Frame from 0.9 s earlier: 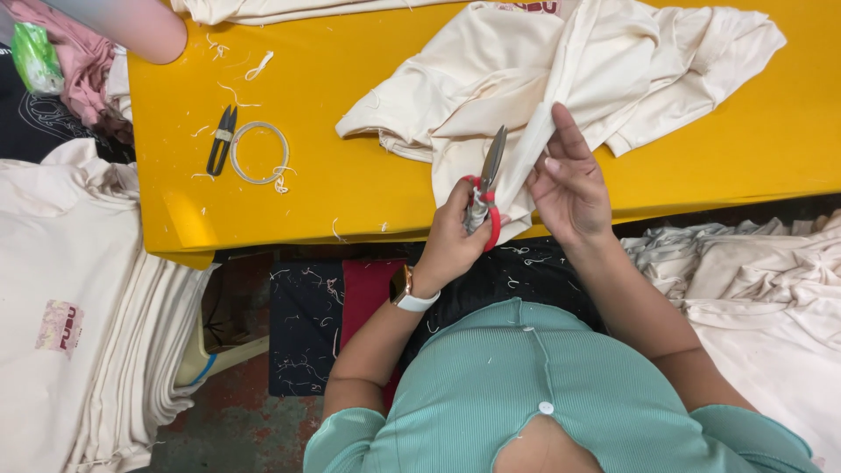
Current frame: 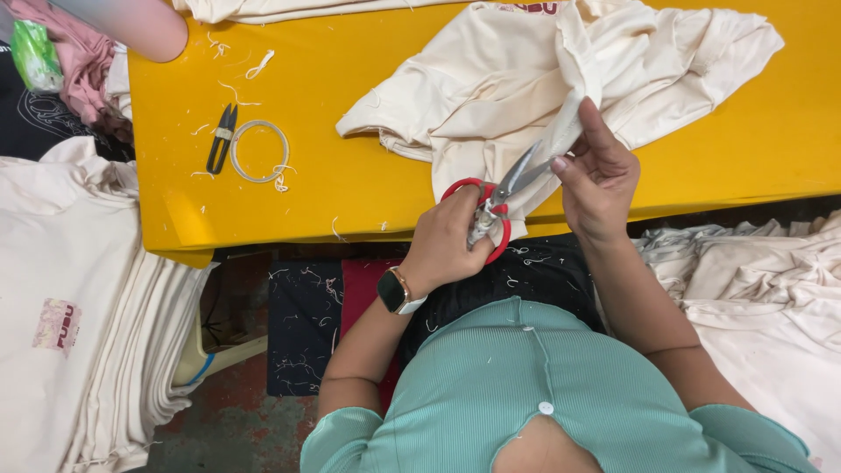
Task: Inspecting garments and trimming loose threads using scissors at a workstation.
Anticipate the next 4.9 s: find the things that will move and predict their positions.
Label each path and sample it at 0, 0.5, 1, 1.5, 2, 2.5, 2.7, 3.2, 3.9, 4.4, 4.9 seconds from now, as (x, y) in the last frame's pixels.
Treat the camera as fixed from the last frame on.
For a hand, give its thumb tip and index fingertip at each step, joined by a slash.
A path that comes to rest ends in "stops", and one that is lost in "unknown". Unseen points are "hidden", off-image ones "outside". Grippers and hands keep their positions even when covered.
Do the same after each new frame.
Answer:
red-handled scissors: (499, 198) (510, 192) (514, 189) (519, 183) (526, 181) (527, 185) (532, 181) (529, 185) (535, 181) (539, 175) (547, 168)
left hand: (488, 235)/(484, 202) (495, 227)/(501, 190) (492, 228)/(501, 191) (499, 224)/(509, 183) (507, 223)/(514, 183) (506, 227)/(518, 189) (512, 224)/(520, 186) (508, 227)/(519, 190) (512, 222)/(523, 185) (515, 219)/(530, 184) (526, 213)/(538, 171)
right hand: (555, 160)/(591, 108) (553, 162)/(600, 107) (565, 154)/(604, 110) (560, 160)/(601, 110) (567, 158)/(611, 109) (578, 151)/(615, 111) (573, 157)/(614, 110) (583, 150)/(615, 113) (586, 148)/(626, 105) (595, 143)/(631, 101) (582, 153)/(634, 95)

